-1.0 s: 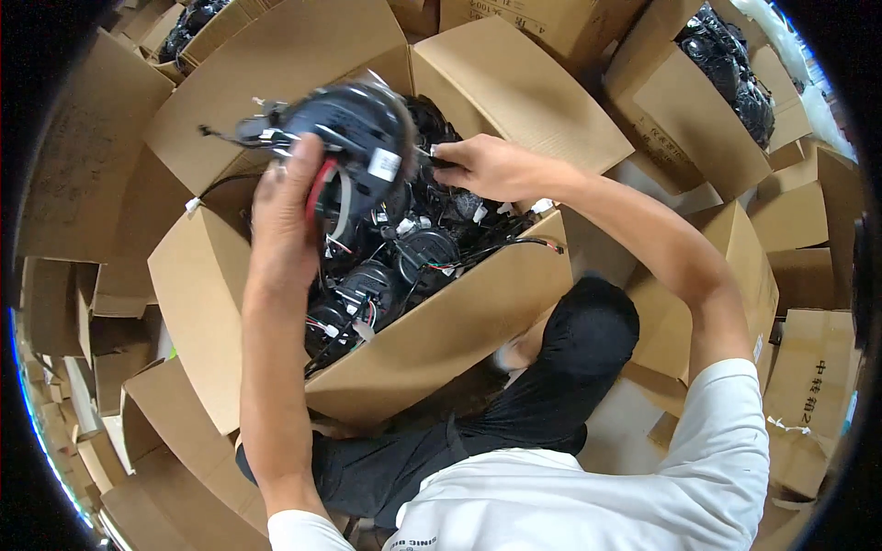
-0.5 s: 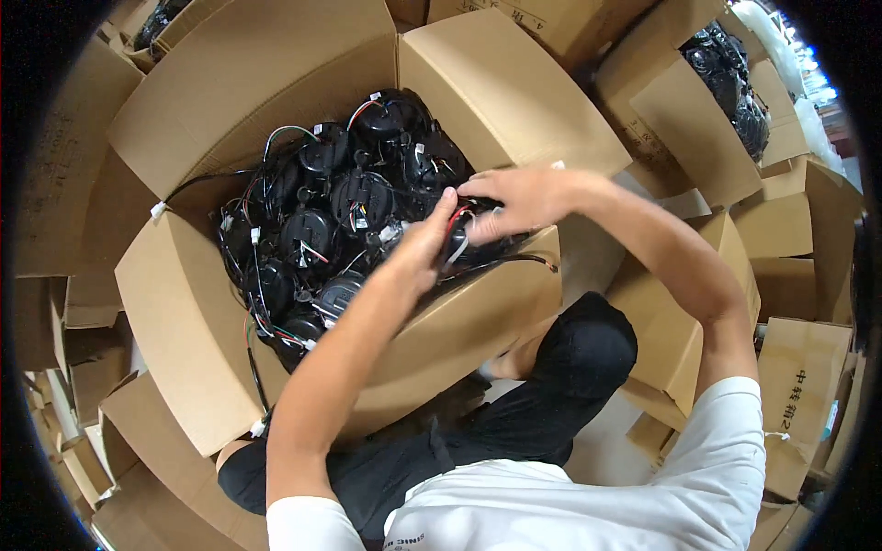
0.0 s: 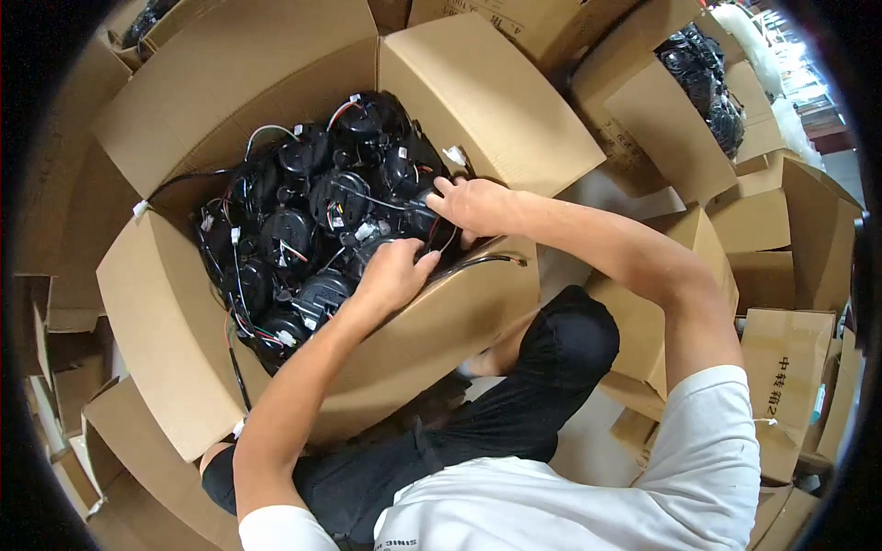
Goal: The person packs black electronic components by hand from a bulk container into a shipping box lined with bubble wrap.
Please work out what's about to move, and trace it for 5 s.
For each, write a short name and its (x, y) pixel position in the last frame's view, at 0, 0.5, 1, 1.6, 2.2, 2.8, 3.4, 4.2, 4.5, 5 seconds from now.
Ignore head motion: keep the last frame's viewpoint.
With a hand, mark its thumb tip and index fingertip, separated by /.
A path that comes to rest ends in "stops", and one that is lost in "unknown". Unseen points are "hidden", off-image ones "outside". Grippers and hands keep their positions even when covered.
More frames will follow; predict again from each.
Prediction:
left hand: (433, 255)/(422, 253) (471, 257)/(456, 237) (443, 264)/(447, 249) (254, 387)/(257, 379) (216, 346)/(214, 334) (223, 305)/(215, 300) (211, 241)/(212, 218) (205, 231)/(195, 225) (246, 224)/(206, 208) (272, 249)/(228, 220)
right hand: (473, 234)/(448, 198) (489, 243)/(486, 238) (502, 239)/(490, 237) (484, 239)/(487, 221) (302, 393)/(300, 374) (267, 382)/(283, 363) (288, 349)/(269, 321) (286, 347)/(273, 339) (293, 310)/(294, 298) (401, 208)/(414, 154)

